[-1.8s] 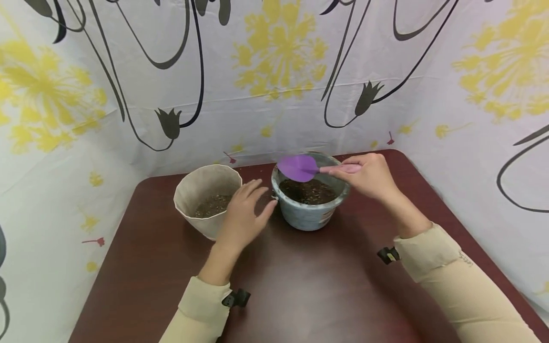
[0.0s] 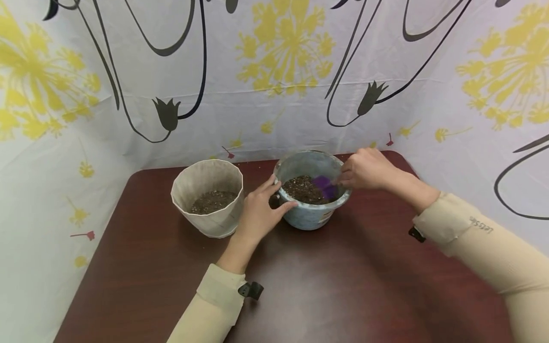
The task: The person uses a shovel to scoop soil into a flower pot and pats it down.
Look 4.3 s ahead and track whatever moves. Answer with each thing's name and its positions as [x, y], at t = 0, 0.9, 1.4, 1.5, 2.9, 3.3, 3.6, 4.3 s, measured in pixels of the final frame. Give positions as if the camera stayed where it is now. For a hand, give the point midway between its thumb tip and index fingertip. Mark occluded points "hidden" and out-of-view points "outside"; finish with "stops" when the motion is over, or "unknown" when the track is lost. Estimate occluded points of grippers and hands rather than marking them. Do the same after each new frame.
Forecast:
purple shovel with pink handle: [333, 186] [320, 187] [323, 186] [323, 185] [330, 173] [321, 169] [309, 168] [274, 170]
left hand: [294, 192] [294, 193] [293, 193] [293, 193] [284, 190] [264, 188] [248, 190] [216, 197]
right hand: [347, 184] [337, 187] [344, 188] [345, 189] [353, 179] [342, 173] [335, 176] [297, 172]

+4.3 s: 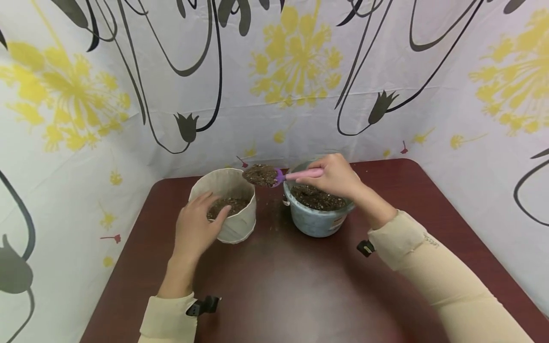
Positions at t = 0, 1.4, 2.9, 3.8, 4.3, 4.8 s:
purple shovel with pink handle: [284, 177] [255, 183] [327, 180] [325, 194] [344, 188] [342, 182]
left hand: [230, 202] [221, 208] [294, 197] [299, 192] stops
right hand: [306, 179] [278, 188] [350, 184] [346, 197] [365, 186] [354, 183]

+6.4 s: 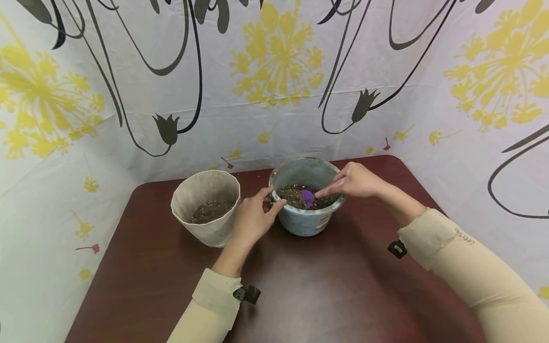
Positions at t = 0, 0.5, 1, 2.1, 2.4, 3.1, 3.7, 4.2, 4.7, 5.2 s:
purple shovel with pink handle: [315, 195] [317, 193] [325, 187] [327, 186] [326, 182] [306, 179] [267, 180] [243, 184] [237, 189] [249, 181]
left hand: [284, 192] [284, 193] [287, 198] [284, 199] [274, 195] [248, 196] [218, 207] [205, 215] [206, 218] [217, 208]
right hand: [328, 194] [333, 189] [341, 185] [343, 184] [342, 180] [322, 175] [284, 176] [260, 185] [260, 195] [271, 188]

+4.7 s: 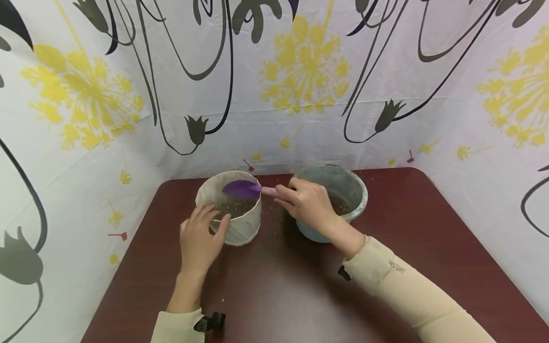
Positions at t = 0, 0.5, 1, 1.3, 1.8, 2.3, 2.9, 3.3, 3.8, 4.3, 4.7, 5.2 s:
purple shovel with pink handle: [261, 190] [273, 182] [316, 177] [341, 181] [331, 197] [351, 186] [346, 189] [349, 196] [343, 200] [338, 201] stops
left hand: [229, 215] [241, 207] [274, 198] [302, 200] [307, 199] stops
right hand: [282, 197] [294, 190] [334, 180] [360, 185] [347, 198] [368, 189] [362, 188] [366, 195] [361, 197] [361, 200] [357, 200] [346, 197]

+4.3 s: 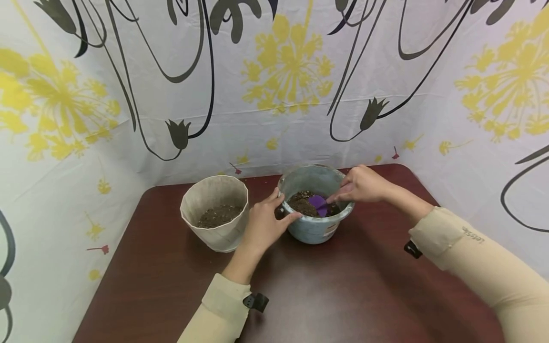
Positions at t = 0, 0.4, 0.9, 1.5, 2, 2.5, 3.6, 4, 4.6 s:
purple shovel with pink handle: [326, 202] [323, 202] [322, 202] [326, 202] [329, 196] [334, 192] [336, 188] [332, 184] [324, 182]
left hand: [298, 204] [297, 203] [297, 203] [298, 202] [297, 203] [297, 203] [292, 201] [270, 192] [247, 200]
right hand: [348, 200] [344, 200] [334, 197] [340, 197] [346, 192] [351, 189] [352, 184] [348, 181] [340, 179]

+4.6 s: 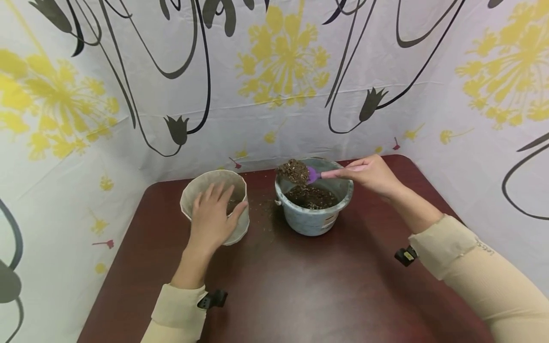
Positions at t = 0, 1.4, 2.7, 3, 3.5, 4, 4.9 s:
purple shovel with pink handle: [320, 175] [274, 180] [238, 181] [240, 181] [256, 172] [278, 167] [324, 170]
left hand: [245, 194] [202, 211] [200, 214] [200, 213] [200, 212] [221, 204] [269, 193]
right hand: [336, 172] [291, 178] [257, 185] [261, 186] [275, 175] [297, 168] [346, 172]

